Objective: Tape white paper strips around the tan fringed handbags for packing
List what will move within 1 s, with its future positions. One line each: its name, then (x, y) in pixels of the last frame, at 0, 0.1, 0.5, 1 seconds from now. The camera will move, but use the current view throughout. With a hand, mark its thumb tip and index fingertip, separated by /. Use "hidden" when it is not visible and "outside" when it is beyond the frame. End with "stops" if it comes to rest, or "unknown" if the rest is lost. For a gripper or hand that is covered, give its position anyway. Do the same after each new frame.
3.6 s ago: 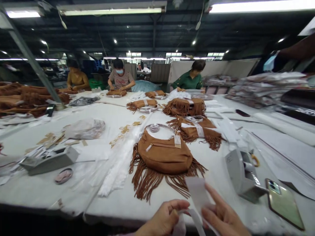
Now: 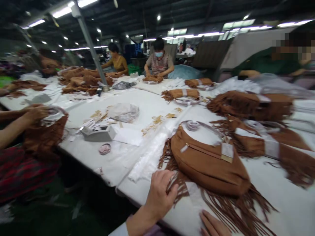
white paper strip: (194, 198) (200, 208) (209, 206) (210, 204)
left hand: (174, 184)/(175, 173) (195, 195)/(196, 180) (189, 191)/(187, 171) (181, 182)/(179, 170)

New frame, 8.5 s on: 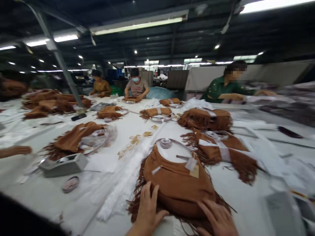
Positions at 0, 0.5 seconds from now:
left hand: (164, 210)/(158, 187) (178, 213)/(175, 196)

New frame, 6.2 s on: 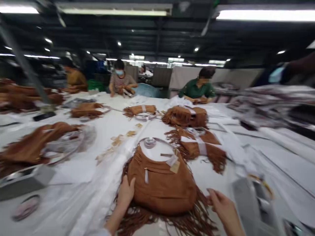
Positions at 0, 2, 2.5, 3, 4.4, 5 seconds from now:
tan fringed handbag: (161, 187) hidden (164, 179) (162, 176) (166, 174) (162, 175)

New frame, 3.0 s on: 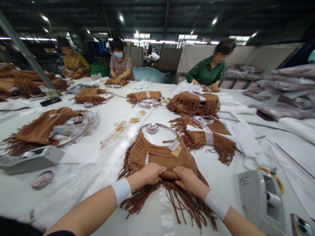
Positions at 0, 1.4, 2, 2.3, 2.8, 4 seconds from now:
tan fringed handbag: (162, 162) (167, 160) (163, 161) (162, 163) (164, 170) (164, 169)
left hand: (160, 179)/(162, 175) (155, 181)/(153, 170) (144, 177)/(143, 176) (153, 181)/(154, 181) (150, 181)/(154, 183) (156, 183)/(154, 182)

